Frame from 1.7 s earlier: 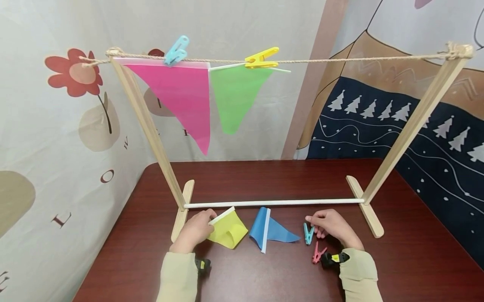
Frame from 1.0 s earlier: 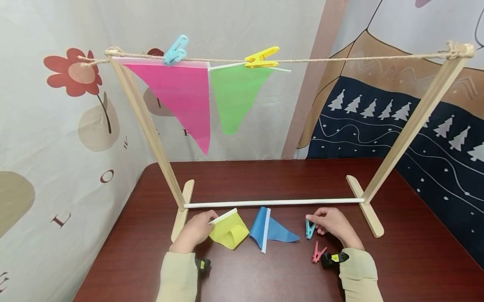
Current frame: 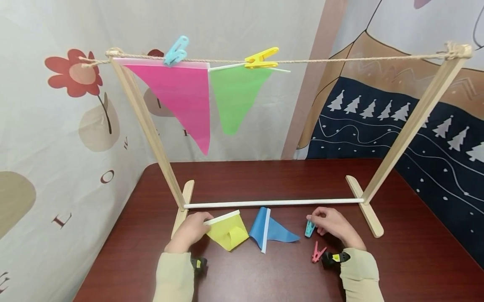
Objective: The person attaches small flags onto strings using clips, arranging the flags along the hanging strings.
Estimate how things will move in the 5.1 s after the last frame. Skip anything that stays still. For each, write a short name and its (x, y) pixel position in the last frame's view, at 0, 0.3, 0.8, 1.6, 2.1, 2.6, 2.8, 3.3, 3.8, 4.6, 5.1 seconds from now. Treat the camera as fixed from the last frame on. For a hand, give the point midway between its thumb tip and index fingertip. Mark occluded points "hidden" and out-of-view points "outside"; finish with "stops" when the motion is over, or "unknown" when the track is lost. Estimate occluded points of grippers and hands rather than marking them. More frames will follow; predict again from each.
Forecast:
yellow triangular flag: (228, 231) (228, 231) (230, 234) (226, 239) (228, 237) (230, 238) (229, 233) (238, 223) (243, 220) (244, 218) (245, 215)
light blue clothespin: (309, 228) (310, 224) (312, 224) (314, 217) (312, 215) (312, 212) (311, 211) (310, 210) (308, 211) (305, 210) (308, 203)
left hand: (204, 225) (203, 223) (208, 222) (207, 222) (210, 216) (211, 212) (212, 209) (210, 203) (209, 199) stops
right hand: (304, 220) (305, 216) (308, 218) (314, 217) (312, 215) (313, 211) (313, 210) (311, 209) (311, 210) (307, 210) (311, 203)

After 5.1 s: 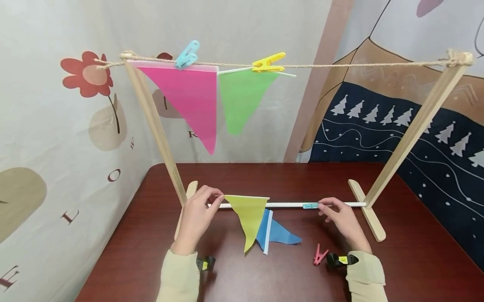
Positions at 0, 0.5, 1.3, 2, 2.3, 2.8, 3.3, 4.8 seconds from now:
yellow triangular flag: (249, 215) (248, 214) (248, 206) (263, 210) (267, 209) (266, 197) (262, 192) (266, 197)
light blue clothespin: (311, 206) (313, 202) (311, 196) (311, 197) (310, 199) (319, 191) (324, 186) (325, 184)
left hand: (216, 198) (213, 197) (211, 196) (223, 197) (230, 197) (229, 191) (229, 186) (232, 178)
right hand: (314, 205) (317, 201) (315, 196) (315, 197) (314, 197) (322, 192) (327, 186) (330, 182)

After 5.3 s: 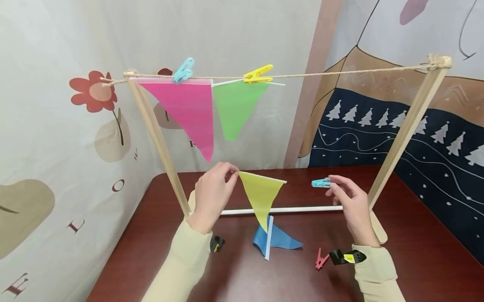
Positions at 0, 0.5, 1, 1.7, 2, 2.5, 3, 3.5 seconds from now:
yellow triangular flag: (262, 193) (274, 173) (283, 165) (293, 146) (295, 141) (307, 129) (308, 123) (315, 120)
light blue clothespin: (321, 183) (325, 172) (328, 163) (328, 153) (327, 145) (324, 135) (325, 121) (327, 110)
left hand: (231, 173) (241, 152) (249, 140) (257, 119) (259, 113) (269, 102) (268, 97) (272, 92)
right hand: (326, 181) (330, 171) (335, 161) (335, 153) (333, 146) (330, 136) (330, 123) (333, 112)

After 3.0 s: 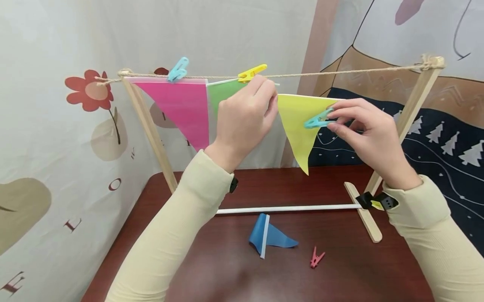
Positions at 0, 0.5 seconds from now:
light blue clothespin: (319, 121) (321, 110)
right hand: (324, 123) (327, 112)

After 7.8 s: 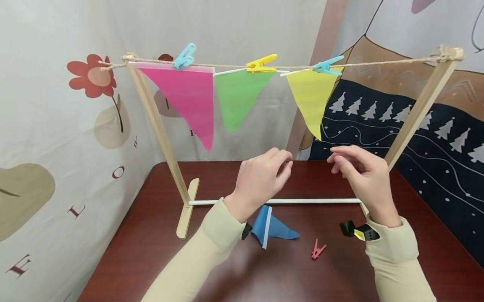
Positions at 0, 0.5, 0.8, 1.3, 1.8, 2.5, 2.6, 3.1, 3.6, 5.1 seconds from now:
red clothespin: (317, 250) (317, 250) (317, 250) (317, 250) (317, 250) (317, 250) (317, 250) (317, 250) (317, 250) (311, 242)
left hand: (284, 162) (281, 174) (273, 175) (263, 183) (262, 186) (243, 186) (241, 186) (251, 188) (258, 197) (263, 223)
right hand: (328, 154) (330, 170) (333, 177) (339, 176) (333, 185) (315, 204) (311, 205) (304, 210) (300, 217) (301, 233)

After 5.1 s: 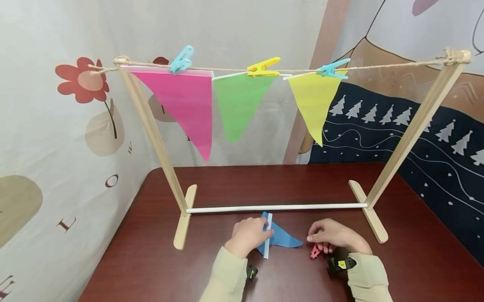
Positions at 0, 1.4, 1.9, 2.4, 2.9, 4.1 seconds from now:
left hand: (264, 231) (266, 248) (260, 249) (258, 246) (255, 248) (252, 248)
right hand: (303, 240) (309, 232) (307, 235) (307, 237) (306, 239) (309, 236)

